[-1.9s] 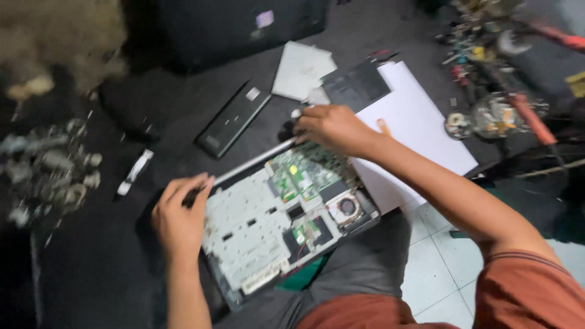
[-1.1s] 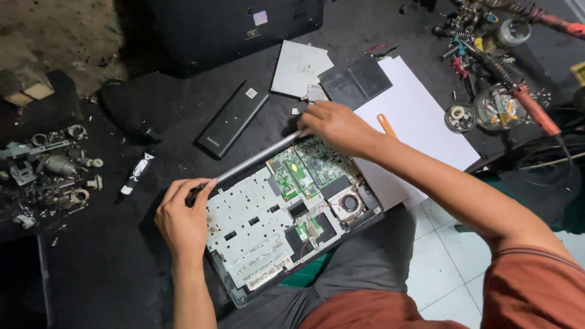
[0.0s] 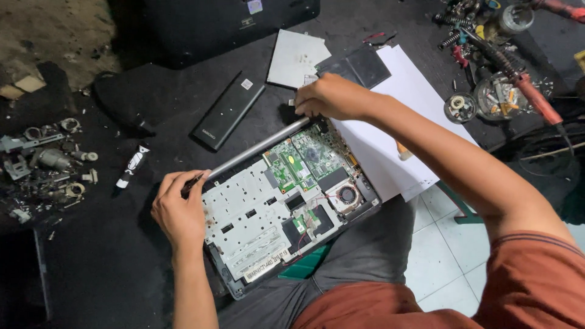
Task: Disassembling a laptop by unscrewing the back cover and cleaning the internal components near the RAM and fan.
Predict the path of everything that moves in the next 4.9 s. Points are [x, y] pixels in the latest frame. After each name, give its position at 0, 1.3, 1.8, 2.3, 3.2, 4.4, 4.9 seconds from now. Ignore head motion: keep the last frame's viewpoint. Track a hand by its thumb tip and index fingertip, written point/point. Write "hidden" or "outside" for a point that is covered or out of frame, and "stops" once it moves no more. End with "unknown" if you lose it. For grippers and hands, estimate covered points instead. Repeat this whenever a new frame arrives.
long silver hinge cover strip: [257, 147] [260, 148] [259, 149] [257, 151] [284, 136] [191, 133] [219, 118]
thin black screwdriver: [191, 184] [190, 186] [191, 186] [191, 187] [247, 168] [178, 100] [173, 195]
left hand: [207, 174]/[204, 175] [204, 175]/[204, 176] [206, 176]/[206, 176] [205, 178]/[204, 177] [266, 157]/[265, 147] [199, 100]/[189, 79] [180, 190]/[184, 182]
right hand: [299, 111]/[298, 108] [319, 119]/[317, 114] [319, 121]/[317, 114] [311, 126]/[309, 119] [314, 121]/[312, 117] [199, 180]/[191, 155] [202, 139]/[217, 123]

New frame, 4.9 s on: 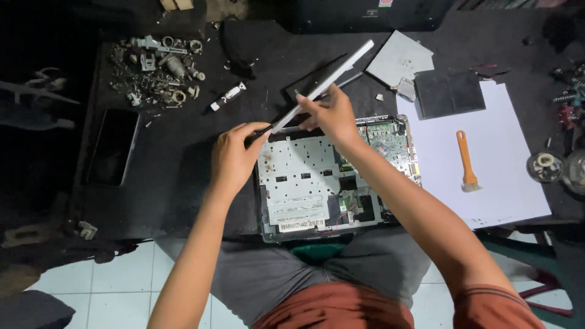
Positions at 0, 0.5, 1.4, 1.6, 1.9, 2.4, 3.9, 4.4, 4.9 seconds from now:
long silver hinge cover strip: [323, 86] [316, 98] [308, 68] [317, 82] [339, 124] hidden [491, 197] stops
thin black screwdriver: [259, 133] [261, 125] [265, 157] [265, 158] [271, 160] [259, 174] [376, 258] [479, 259] [496, 255]
left hand: [266, 131]/[271, 127] [265, 132]/[263, 128] [270, 165]/[260, 139] [272, 168]/[262, 139] [277, 173]/[268, 145] [269, 189]/[264, 158] [386, 256]/[384, 257] unknown
right hand: [299, 99]/[312, 93] [295, 122]/[290, 115] [279, 102]/[271, 102] [291, 91]/[284, 86] [341, 119]/[327, 107] [455, 247]/[439, 206] [399, 283]/[406, 249] [527, 245]/[492, 243] [507, 241]/[480, 217]

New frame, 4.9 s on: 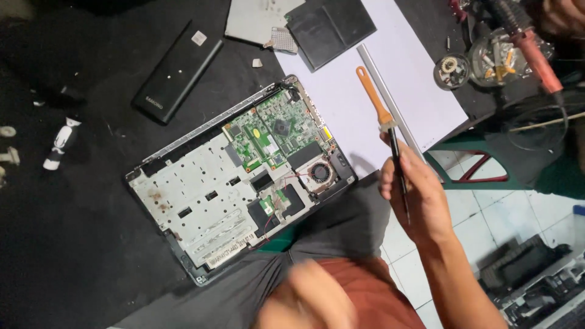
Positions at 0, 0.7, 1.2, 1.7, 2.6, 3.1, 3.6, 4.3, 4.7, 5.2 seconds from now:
thin black screwdriver: [399, 172] [348, 150] [346, 150] [347, 151] [342, 155] [385, 161] [368, 171] [347, 190] [347, 187] [358, 183]
left hand: [290, 303]/[313, 310] [328, 181]/[317, 146] [331, 186]/[316, 149] [331, 188]/[319, 152] [329, 188]/[316, 157] [315, 175]/[314, 160] [315, 176]/[313, 160] [314, 177]/[313, 161] [311, 176]/[308, 159] [321, 181]/[315, 157]
right hand: [403, 156]/[379, 137] [342, 154]/[326, 148] [339, 151]/[326, 148] [340, 152]/[326, 149] [335, 158]/[325, 148] [378, 169]/[410, 133] [355, 176]/[390, 152] [338, 194]/[358, 192] [336, 190]/[363, 179] [347, 186]/[376, 172]

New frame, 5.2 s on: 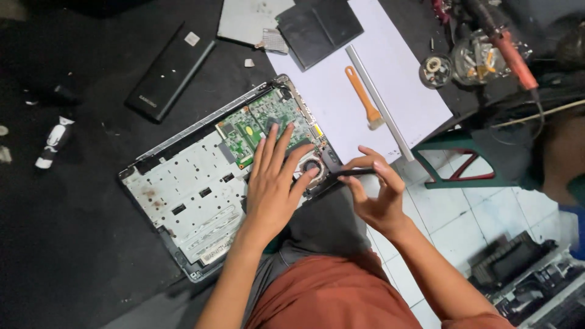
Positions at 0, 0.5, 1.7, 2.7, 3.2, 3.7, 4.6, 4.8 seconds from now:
thin black screwdriver: [355, 172] [357, 172] [361, 138] [349, 143] [348, 178] [339, 181] [324, 192] [324, 192]
left hand: [317, 171]/[311, 147] [319, 170]/[311, 148] [297, 163]/[296, 162] [182, 120]/[180, 106] [284, 193]/[276, 164] [284, 191]/[280, 167] stops
right hand: [343, 176]/[373, 161] [344, 178]/[376, 162] [348, 146]/[403, 117] [335, 150]/[380, 121] [332, 180]/[384, 157] [325, 183]/[358, 165] [319, 195]/[334, 189] [324, 195]/[341, 186]

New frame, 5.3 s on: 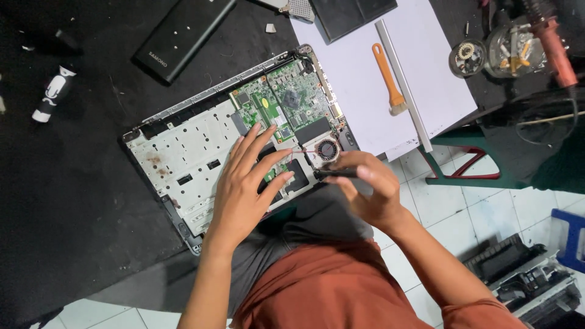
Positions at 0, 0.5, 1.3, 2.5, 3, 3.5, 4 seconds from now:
thin black screwdriver: [340, 173] [338, 172] [361, 154] [387, 115] stops
laptop cooling fan: [326, 149] [326, 149] [326, 149] [326, 149] [335, 142] [342, 143] [285, 132]
left hand: [292, 172]/[291, 151] [292, 172]/[291, 150] [300, 180]/[293, 163] [153, 56]/[148, 47] [319, 152]/[314, 129] [328, 147]/[325, 132] [258, 124]/[270, 114]
right hand: [332, 177]/[357, 165] [333, 180]/[357, 170] [350, 164]/[412, 133] [386, 118]/[434, 90] [387, 115]/[435, 85] [387, 118]/[434, 86] [384, 119]/[434, 84]

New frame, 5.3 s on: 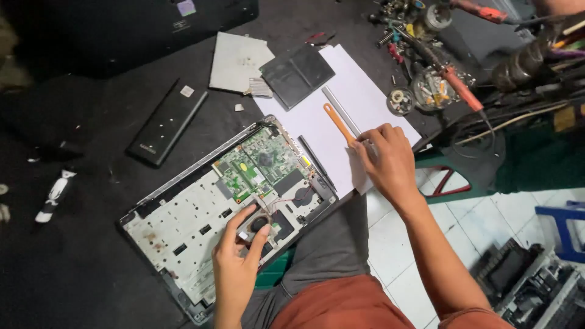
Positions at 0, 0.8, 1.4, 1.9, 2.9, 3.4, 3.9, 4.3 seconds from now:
laptop cooling fan: [259, 225] [254, 227] [241, 251] [255, 252] [255, 259] stops
small orange brush: [342, 127] [362, 153] [306, 232] [287, 247] [278, 245] [277, 247] [280, 243] [279, 241]
left hand: [267, 235]/[254, 208] [253, 231]/[246, 220] [267, 251]/[262, 246] [284, 258]/[268, 260] [271, 264]/[264, 242] [272, 261]/[263, 239] [270, 261]/[263, 237] [271, 260]/[257, 250]
right hand: [355, 146]/[360, 141] [343, 172]/[338, 164] [281, 249]/[283, 245] [288, 252]/[282, 238] [281, 256]/[275, 243] [287, 253]/[272, 242] [281, 254]/[275, 246] [280, 250]/[275, 242]

